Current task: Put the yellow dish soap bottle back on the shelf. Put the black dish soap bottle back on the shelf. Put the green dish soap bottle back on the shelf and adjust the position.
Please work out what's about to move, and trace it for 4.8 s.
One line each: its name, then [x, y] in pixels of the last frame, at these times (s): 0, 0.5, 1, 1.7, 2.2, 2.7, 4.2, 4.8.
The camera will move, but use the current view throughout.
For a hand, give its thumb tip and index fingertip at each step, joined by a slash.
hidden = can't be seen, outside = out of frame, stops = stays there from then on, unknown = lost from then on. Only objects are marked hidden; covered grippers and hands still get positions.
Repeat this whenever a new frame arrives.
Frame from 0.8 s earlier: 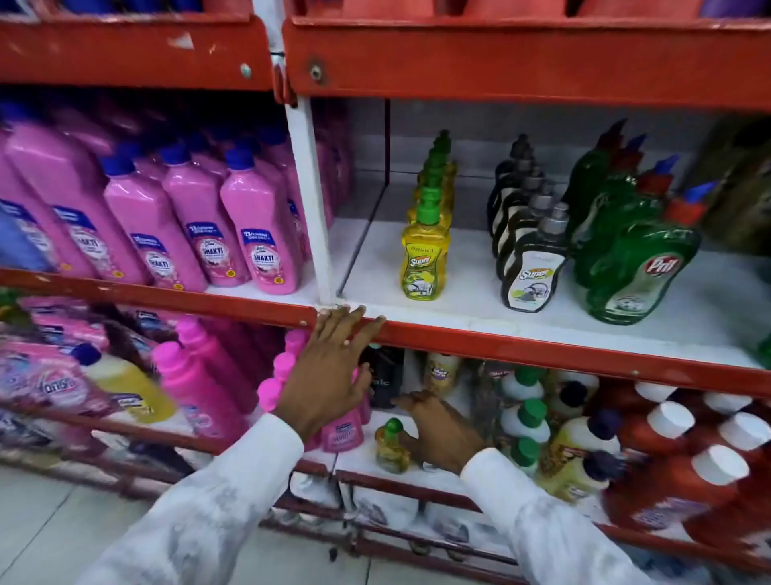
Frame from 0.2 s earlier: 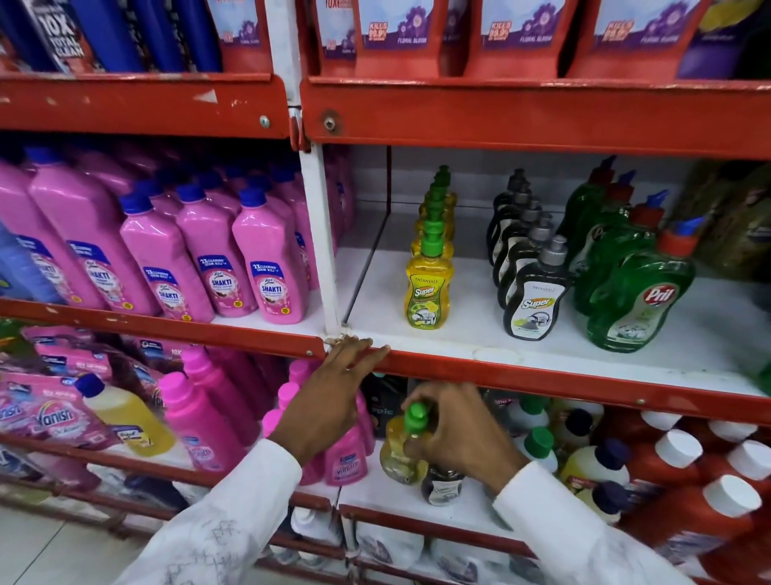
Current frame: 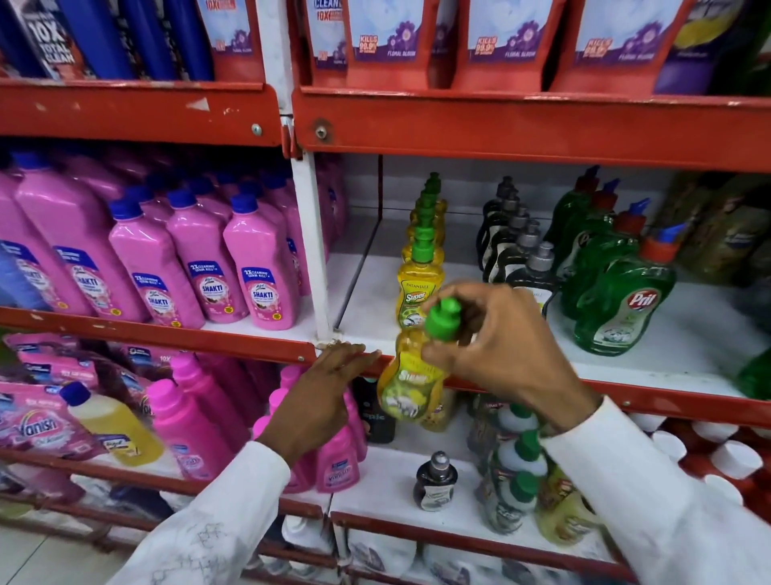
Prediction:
yellow dish soap bottle: [416, 368] [423, 317] stops
black dish soap bottle: [436, 482] [436, 482] [436, 482] [438, 488] [528, 373] [538, 321] [533, 325] [533, 325]
green Pril dish soap bottle: [758, 374] [758, 374] [758, 374] [758, 374] [758, 374] [758, 374] outside [656, 319]
left hand: [328, 399]/[370, 351] [330, 397]/[374, 347] [391, 407]/[399, 352] [388, 411]/[401, 358] [401, 411]/[401, 358] [412, 408]/[401, 349] [575, 430]/[574, 382] [574, 427]/[576, 378]
right hand: [425, 355]/[424, 319] [414, 301]/[415, 272] [465, 324]/[469, 293] [439, 480]/[438, 468] [525, 355]/[535, 315] [527, 291]/[543, 265] outside [624, 326]/[690, 313]

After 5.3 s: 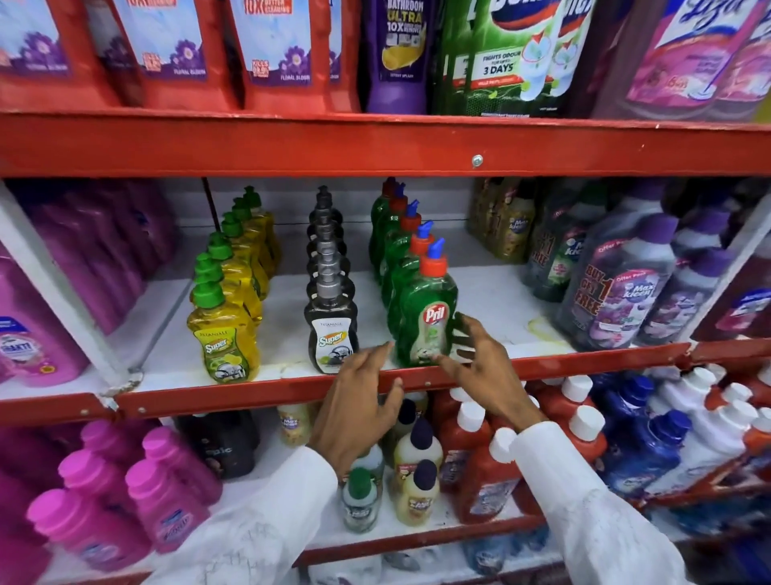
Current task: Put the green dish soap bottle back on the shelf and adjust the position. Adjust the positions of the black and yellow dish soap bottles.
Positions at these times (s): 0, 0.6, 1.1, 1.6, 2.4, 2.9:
left hand: [400, 377]/[392, 339] [410, 355]/[396, 328] [319, 353]/[305, 329] [323, 357]/[316, 331] [223, 373]/[206, 342] [208, 370]/[197, 340]
right hand: [435, 357]/[454, 316] [436, 356]/[440, 325] [398, 352]/[395, 330] [346, 352]/[351, 328] [245, 366]/[245, 341] [232, 370]/[239, 344]

